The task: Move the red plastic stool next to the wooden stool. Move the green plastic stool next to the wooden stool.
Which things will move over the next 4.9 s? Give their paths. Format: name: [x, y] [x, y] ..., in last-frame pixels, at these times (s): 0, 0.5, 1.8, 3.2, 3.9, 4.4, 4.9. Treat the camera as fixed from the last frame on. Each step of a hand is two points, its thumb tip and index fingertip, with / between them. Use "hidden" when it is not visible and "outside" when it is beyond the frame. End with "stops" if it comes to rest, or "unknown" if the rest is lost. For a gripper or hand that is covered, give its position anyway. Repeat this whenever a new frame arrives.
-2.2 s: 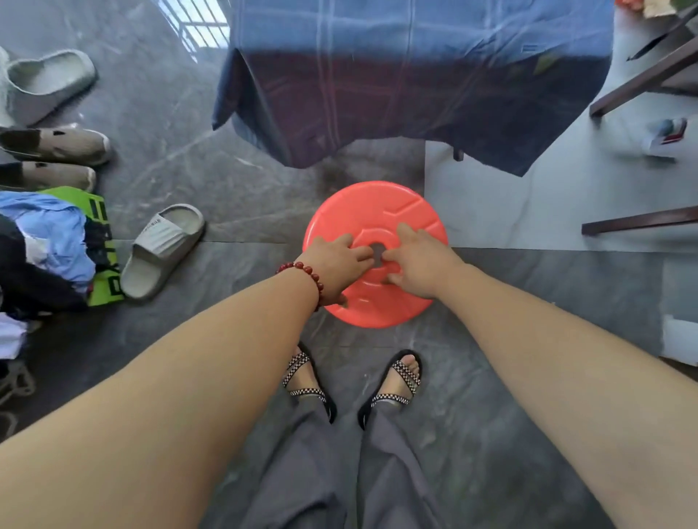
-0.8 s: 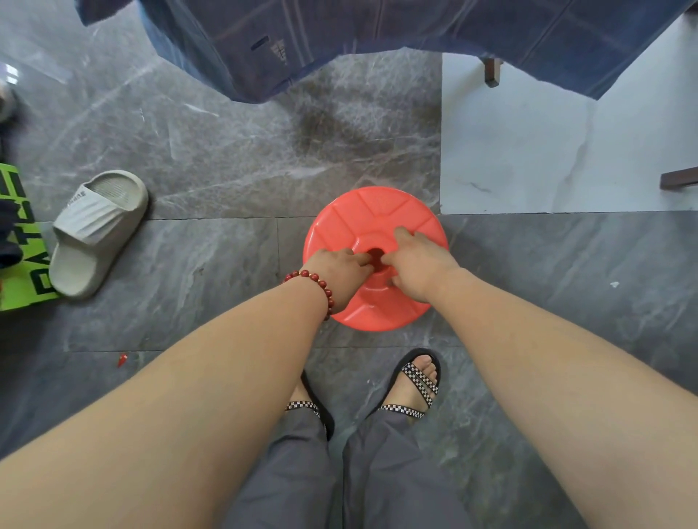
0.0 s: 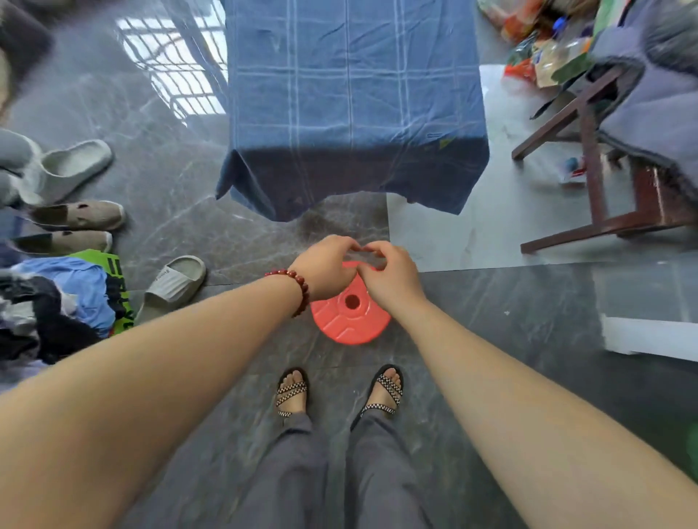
left hand: [356, 265]/[358, 246] [331, 169]/[327, 97] unknown
right hand: [362, 265]/[361, 248] [438, 194]/[453, 152] unknown

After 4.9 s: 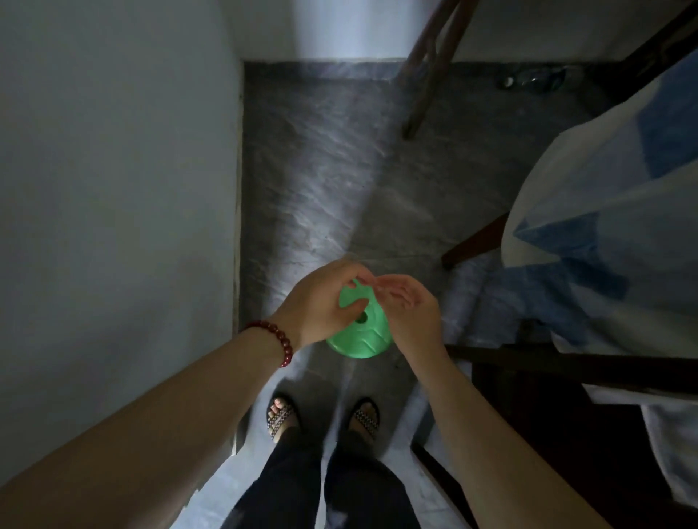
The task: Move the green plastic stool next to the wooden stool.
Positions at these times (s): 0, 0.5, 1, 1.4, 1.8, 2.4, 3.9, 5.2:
green plastic stool: [360, 321] [360, 321] [360, 318] [355, 312] [342, 289] [319, 269] hidden hidden
left hand: [367, 302]/[377, 282] [357, 325]/[362, 312] [350, 333]/[360, 318] [339, 334]/[354, 311] [320, 327]/[347, 290] [314, 358]/[338, 252] unknown
right hand: [374, 291]/[375, 286] [362, 318]/[363, 315] [354, 334]/[361, 318] [349, 330]/[354, 307] [335, 322]/[344, 289] [302, 364]/[329, 265] unknown

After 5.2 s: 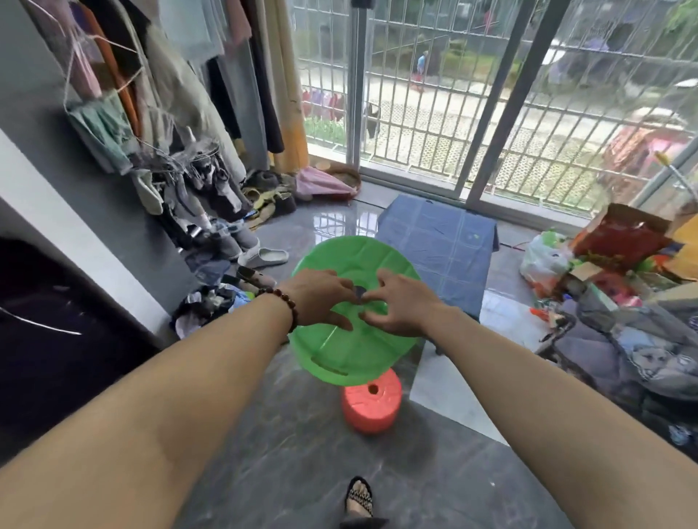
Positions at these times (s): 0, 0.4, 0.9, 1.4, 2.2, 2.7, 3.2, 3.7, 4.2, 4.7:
green plastic stool: [357, 303] [338, 256] [299, 197] [281, 156] [333, 140] [331, 155] [325, 202] [328, 240] [333, 255] [334, 258]
left hand: [356, 326]/[365, 297] [339, 268]/[342, 248] [294, 199]/[299, 188] [272, 155]/[279, 148] [329, 134]/[333, 131] [326, 146]/[330, 145] [318, 196]/[324, 193] [320, 236]/[327, 233] [327, 251]/[332, 247] [327, 252]/[333, 250]
right hand: [356, 312]/[357, 294] [337, 263]/[335, 243] [292, 197]/[295, 187] [271, 152]/[276, 146] [328, 133]/[330, 131] [325, 147]/[329, 147] [319, 194]/[325, 195] [322, 236]/[327, 235] [331, 248]/[334, 249] [337, 252]/[336, 253]

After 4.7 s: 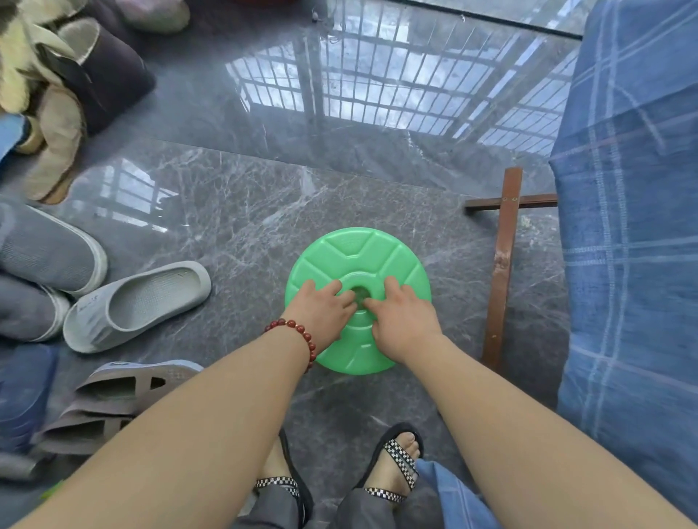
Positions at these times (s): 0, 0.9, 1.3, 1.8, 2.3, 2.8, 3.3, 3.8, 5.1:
green plastic stool: [359, 299] [360, 300] [349, 296] stops
left hand: [344, 324]/[354, 294] [361, 339]/[325, 279] [335, 333]/[315, 269] [323, 327]/[312, 264] [363, 336]/[344, 265] [430, 429]/[384, 353] outside/[353, 520] unknown
right hand: [378, 317]/[368, 301] [384, 317]/[391, 271] [368, 323]/[388, 272] [372, 330]/[390, 280] [397, 346]/[399, 303] [468, 437]/[459, 399] outside unknown

